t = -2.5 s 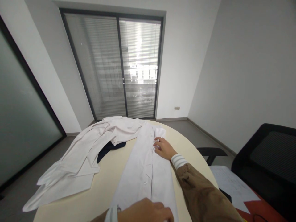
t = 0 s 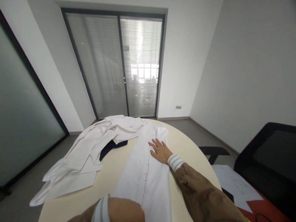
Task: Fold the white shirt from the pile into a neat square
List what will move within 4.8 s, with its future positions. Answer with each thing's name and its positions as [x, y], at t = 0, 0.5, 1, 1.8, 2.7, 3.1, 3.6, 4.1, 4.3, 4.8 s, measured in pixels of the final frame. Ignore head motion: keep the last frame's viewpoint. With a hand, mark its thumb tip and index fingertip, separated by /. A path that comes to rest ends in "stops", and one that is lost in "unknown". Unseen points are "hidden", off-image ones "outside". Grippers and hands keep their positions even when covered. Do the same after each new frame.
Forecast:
white button-up shirt: [147, 168] [148, 169] [148, 168] [152, 169] [151, 164] [151, 160] [150, 158] [147, 172] [149, 185] [152, 179]
left hand: outside outside/[181, 218] outside [149, 166]/[149, 157] [137, 138]/[139, 135] [140, 136]/[142, 133] [140, 132]/[142, 130] [136, 142]/[135, 136] [138, 160]/[140, 146] [145, 150]/[146, 151]
right hand: [151, 151]/[149, 143] [151, 151]/[149, 143] [151, 154]/[149, 144] [152, 150]/[149, 141] [163, 134]/[166, 129] [163, 130]/[163, 128] [158, 125]/[161, 120] [153, 153]/[147, 131] [155, 180]/[142, 150] [159, 161]/[153, 138]

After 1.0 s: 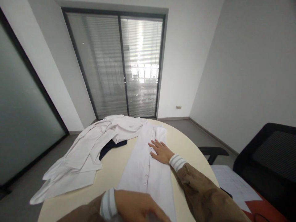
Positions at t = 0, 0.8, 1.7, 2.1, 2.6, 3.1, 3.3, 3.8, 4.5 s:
white button-up shirt: [148, 168] [152, 169] [151, 164] [151, 160] [150, 158] [147, 172] [148, 185] [152, 179] [158, 178]
left hand: outside [149, 166]/[148, 156] [137, 138]/[139, 135] [140, 136]/[142, 133] [140, 132]/[142, 130] [137, 142]/[135, 136] [138, 159]/[140, 145] [145, 150]/[146, 151] [144, 154]/[143, 144]
right hand: [150, 154]/[148, 144] [152, 150]/[149, 141] [163, 134]/[166, 129] [163, 130]/[162, 128] [158, 125]/[161, 120] [153, 153]/[147, 131] [155, 180]/[142, 150] [159, 160]/[153, 138] [164, 157]/[159, 146]

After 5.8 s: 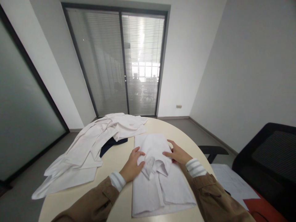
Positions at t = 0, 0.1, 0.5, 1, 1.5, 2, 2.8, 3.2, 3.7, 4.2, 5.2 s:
white button-up shirt: [157, 174] [156, 174] [154, 167] [154, 167] [154, 167] [151, 156] [151, 163] [154, 170] [154, 170] [154, 170] [155, 175]
left hand: [143, 162]/[145, 156] [143, 163]/[146, 155] [138, 150]/[135, 144] [139, 154]/[136, 149] [140, 163]/[135, 148] [140, 153]/[140, 146] [140, 161]/[141, 154] [139, 171]/[141, 156] [141, 170]/[141, 157] [143, 175]/[145, 166] [136, 159]/[133, 148]
right hand: [163, 152]/[168, 141] [163, 153]/[167, 141] [163, 149]/[169, 141] [163, 152]/[163, 145] [168, 159]/[161, 154] [162, 149]/[163, 138] [163, 152]/[161, 143] [167, 159]/[161, 146] [165, 154]/[163, 143] [167, 155]/[162, 144] [168, 142]/[167, 139]

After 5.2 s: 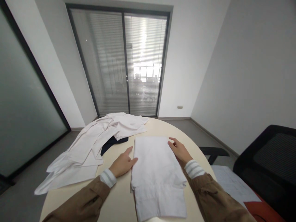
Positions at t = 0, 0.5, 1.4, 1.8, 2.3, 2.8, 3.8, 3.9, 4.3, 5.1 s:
white button-up shirt: [155, 174] [154, 173] [152, 169] [154, 166] [155, 167] [153, 162] stops
left hand: [137, 158]/[133, 147] [134, 141]/[134, 134] [133, 135]/[135, 135] [145, 152]/[148, 144] [151, 181]/[161, 168] [157, 191]/[163, 173] [130, 156]/[135, 157] [130, 158]/[136, 158] [134, 169]/[139, 163] [135, 166]/[139, 159]
right hand: [168, 142]/[168, 139] [164, 140]/[164, 135] [160, 137]/[160, 133] [157, 146]/[155, 137] [157, 153]/[153, 143] [156, 161]/[154, 145] [155, 166]/[151, 152] [155, 165]/[151, 153] [159, 158]/[156, 152] [165, 159]/[164, 159]

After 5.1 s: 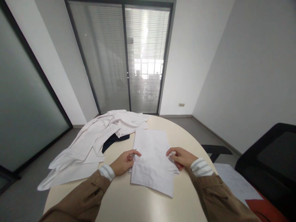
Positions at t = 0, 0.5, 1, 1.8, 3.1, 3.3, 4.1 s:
white button-up shirt: [153, 159] [151, 159] [153, 152] stops
left hand: [137, 164]/[140, 156] [137, 159]/[140, 154] [141, 162]/[141, 151] [137, 152]/[138, 146] [137, 157]/[143, 157] [140, 162]/[144, 159] [145, 167]/[144, 168]
right hand: [167, 157]/[166, 157] [170, 172]/[161, 162] [170, 162]/[165, 149] [168, 150]/[169, 145] [170, 158]/[160, 155] [168, 163]/[160, 156] [163, 169]/[158, 167]

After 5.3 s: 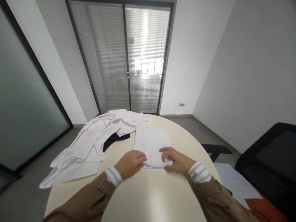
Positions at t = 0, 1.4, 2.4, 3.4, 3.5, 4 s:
white button-up shirt: [151, 149] [151, 149] [150, 150] [156, 165] [156, 166] [152, 172]
left hand: [143, 165]/[147, 162] [137, 167]/[139, 165] [132, 152]/[132, 149] [147, 183]/[146, 182] [147, 184]/[144, 185] [145, 149]/[146, 141]
right hand: [168, 171]/[164, 164] [160, 166]/[155, 153] [161, 177]/[154, 154] [154, 157]/[150, 147] [153, 156]/[150, 144] [153, 147]/[154, 139]

